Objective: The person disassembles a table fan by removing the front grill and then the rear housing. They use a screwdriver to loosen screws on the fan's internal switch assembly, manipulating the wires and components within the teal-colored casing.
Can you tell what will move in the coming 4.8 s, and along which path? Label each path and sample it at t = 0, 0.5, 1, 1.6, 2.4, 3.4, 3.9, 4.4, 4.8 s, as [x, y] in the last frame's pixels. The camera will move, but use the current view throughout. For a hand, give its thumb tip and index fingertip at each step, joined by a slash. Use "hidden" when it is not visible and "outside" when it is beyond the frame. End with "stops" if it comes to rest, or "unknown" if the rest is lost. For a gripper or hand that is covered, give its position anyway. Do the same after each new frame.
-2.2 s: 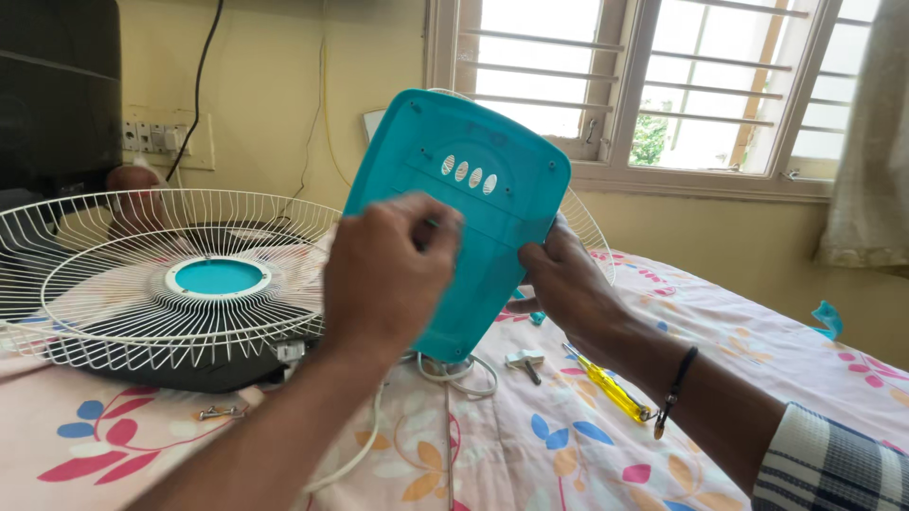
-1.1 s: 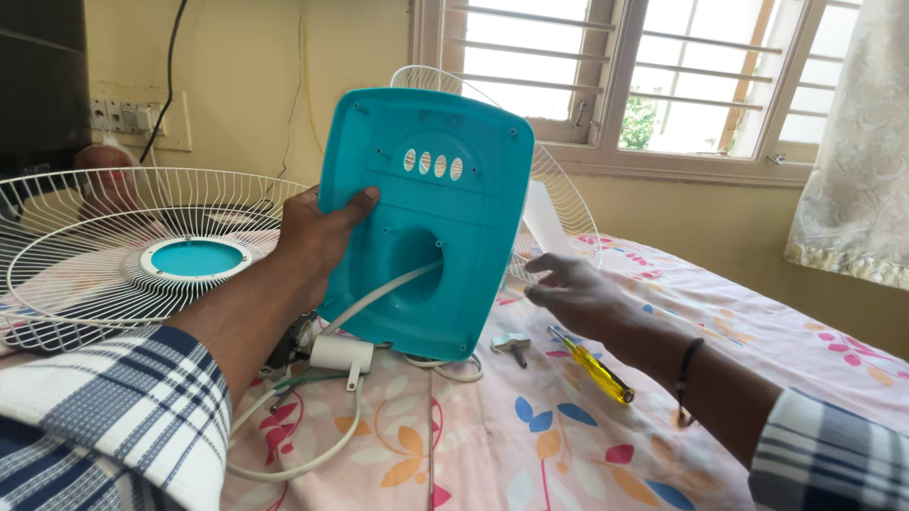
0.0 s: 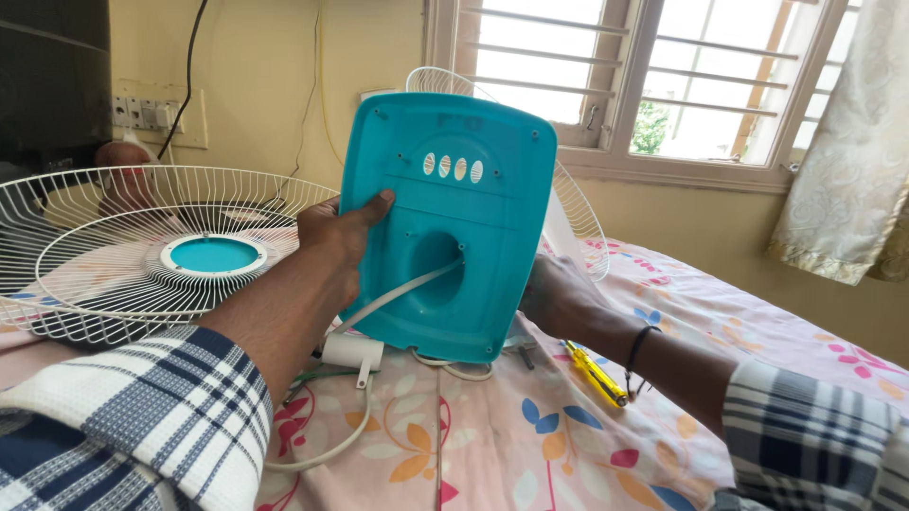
teal table fan body: [447, 227] [403, 213] [394, 219] [404, 229] [413, 228] [461, 234] [471, 223] [472, 231] [479, 227]
teal plastic grill rim strip: hidden [558, 294] [591, 341] [620, 319] [630, 341] stops
black switch assembly with wires: [297, 339] [297, 339] [297, 339] [297, 339] [297, 339] [297, 339] [297, 339] [289, 365] [326, 352]
left hand: [390, 197]/[381, 205] [348, 198]/[341, 207] [338, 214]/[329, 228] [346, 221]/[341, 234] [351, 221]/[349, 234] [379, 239]/[386, 245] [312, 208]/[322, 221] [303, 313]/[283, 314] [343, 319]/[327, 320]
right hand: [498, 298]/[503, 283] [593, 328]/[587, 320] [675, 356]/[665, 348] [715, 375]/[698, 349] [611, 282]/[610, 251] [537, 248]/[542, 193] [528, 261]/[551, 194] [524, 270]/[551, 212] [581, 240]/[606, 242]

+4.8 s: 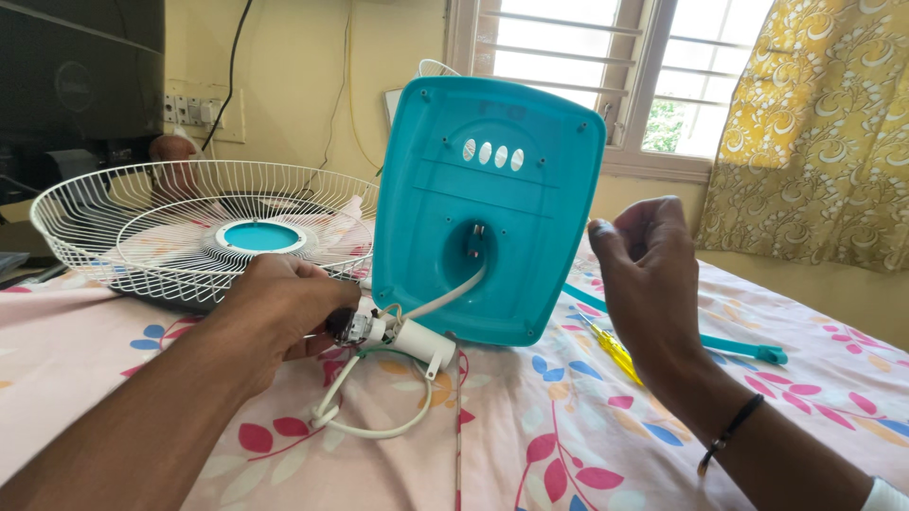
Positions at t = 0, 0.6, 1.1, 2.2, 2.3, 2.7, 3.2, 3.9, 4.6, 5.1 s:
teal table fan body: [486, 212] [486, 212] [481, 214] [497, 214] [497, 215] [497, 215] [504, 219] stops
black switch assembly with wires: [348, 322] [435, 276] [469, 258] [525, 216] [527, 203] [504, 170] [509, 166] stops
left hand: [360, 299]/[346, 300] [408, 239]/[416, 250] [445, 104]/[401, 54] [441, 142]/[428, 125] [439, 144]/[421, 122] [441, 144]/[421, 122] [439, 150]/[400, 110] [494, 177]/[447, 134] [495, 163]/[410, 117] [491, 164]/[443, 131]
right hand: [587, 225]/[612, 228] [449, 291]/[461, 280] [515, 266]/[512, 242] [567, 212]/[571, 200] [569, 201]/[575, 194] [550, 168]/[558, 159] [550, 167]/[558, 163] [549, 168]/[563, 160] [554, 163]/[568, 156] [552, 162]/[566, 167]

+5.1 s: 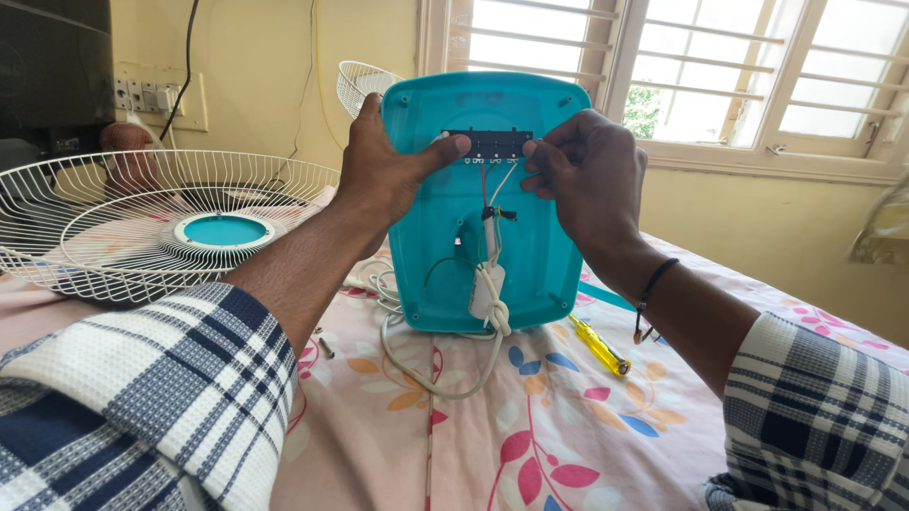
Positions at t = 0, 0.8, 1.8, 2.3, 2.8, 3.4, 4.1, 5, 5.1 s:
teal table fan body: [483, 204] [490, 201] [474, 203] [463, 204] [461, 204] [467, 200] stops
black switch assembly with wires: [489, 145] [489, 143] [471, 145] [459, 143] [459, 147] [458, 143] [462, 142] stops
small metal screw: hidden hidden hidden hidden hidden [231, 331] [244, 330] [414, 135] [415, 137]
left hand: [465, 145]/[416, 112] [464, 157]/[379, 98] [450, 158]/[358, 92] [440, 160]/[355, 99] [439, 159]/[369, 118] [232, 308]/[237, 292] [228, 324]/[241, 310] [401, 129]/[396, 109] [406, 137]/[396, 111]
right hand: [529, 144]/[543, 149] [576, 116]/[584, 98] [490, 141]/[531, 91] [479, 146]/[522, 101] [477, 151]/[516, 104] [479, 150]/[518, 102] [478, 146]/[525, 101] [483, 140]/[527, 101] [485, 139]/[528, 102]

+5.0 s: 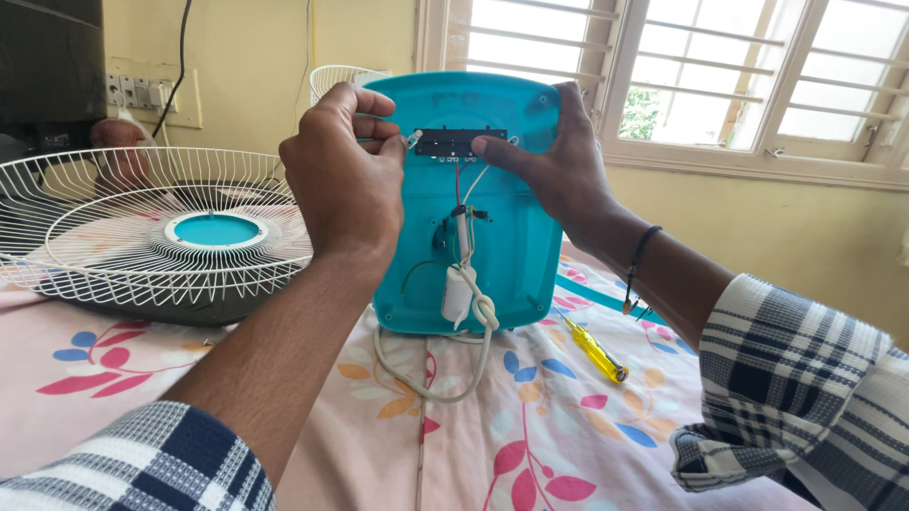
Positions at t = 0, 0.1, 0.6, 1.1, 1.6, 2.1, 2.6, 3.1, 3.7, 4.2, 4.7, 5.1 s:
black switch assembly with wires: [460, 143] [459, 143] [453, 144] [455, 145] [460, 145] [464, 144] [463, 144] [464, 144] [466, 143] [455, 123] [469, 145] [466, 145]
small metal screw: [406, 142] [407, 144] [404, 141] [409, 140] [411, 141] [418, 136] [420, 133] [420, 133] [426, 129] [414, 129] stops
left hand: [393, 136]/[388, 115] [398, 144]/[388, 118] [402, 138]/[374, 98] [400, 144]/[381, 106] [399, 142]/[383, 103] [412, 136]/[392, 97] [419, 145]/[403, 139] [422, 136]/[406, 132] [429, 137]/[418, 132] [430, 140]/[417, 129] [426, 143]/[413, 139] [423, 143]/[410, 139]
right hand: [478, 147]/[523, 107] [480, 146]/[524, 108] [472, 149]/[519, 105] [476, 154]/[523, 105] [482, 153]/[529, 111] [485, 153]/[533, 111] [483, 154]/[529, 113] [489, 156]/[535, 114] [497, 132]/[591, 53] [423, 129]/[423, 122] [531, 137]/[537, 120] [597, 265]/[599, 264]

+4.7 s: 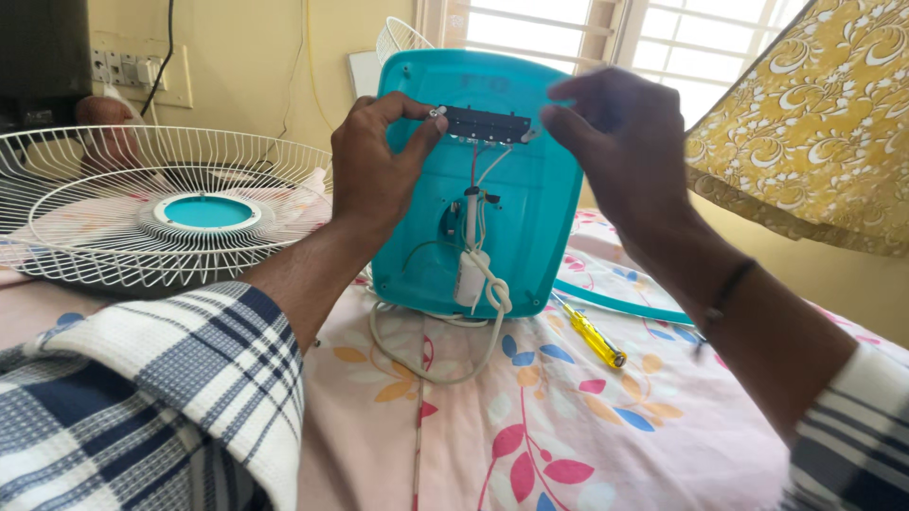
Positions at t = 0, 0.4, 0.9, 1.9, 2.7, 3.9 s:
black switch assembly with wires: [484, 126] [481, 125] [485, 125] [481, 125] [472, 119] [451, 120]
yellow screwdriver: [592, 336] [592, 336] [605, 275] [541, 173] [491, 136] [481, 92]
right hand: [548, 120]/[554, 102] [605, 250]/[607, 250] [604, 285]/[615, 294] [514, 165]/[515, 162] [475, 136]/[486, 126] [459, 91]/[474, 66]

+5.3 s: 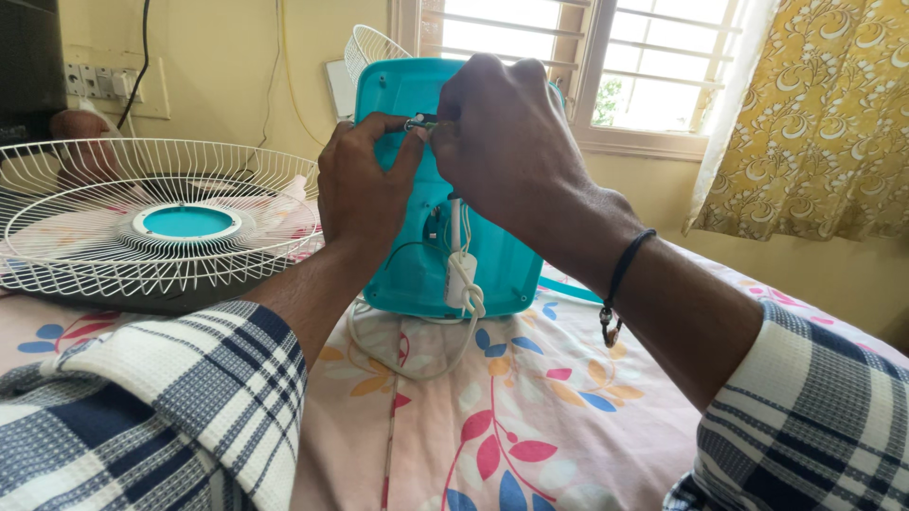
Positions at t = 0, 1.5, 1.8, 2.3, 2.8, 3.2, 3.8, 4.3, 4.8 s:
yellow screwdriver: [438, 125] [450, 142] [436, 141] [446, 141] [449, 143] [445, 133] [442, 134] [430, 126] [445, 135]
right hand: [440, 122]/[445, 122] [451, 124]/[446, 126] [446, 131]/[438, 130] [454, 147]/[467, 147] [438, 154]/[455, 133] [440, 136]/[442, 113] [441, 142]/[444, 123] [449, 117]/[441, 108] [443, 139]/[440, 119]

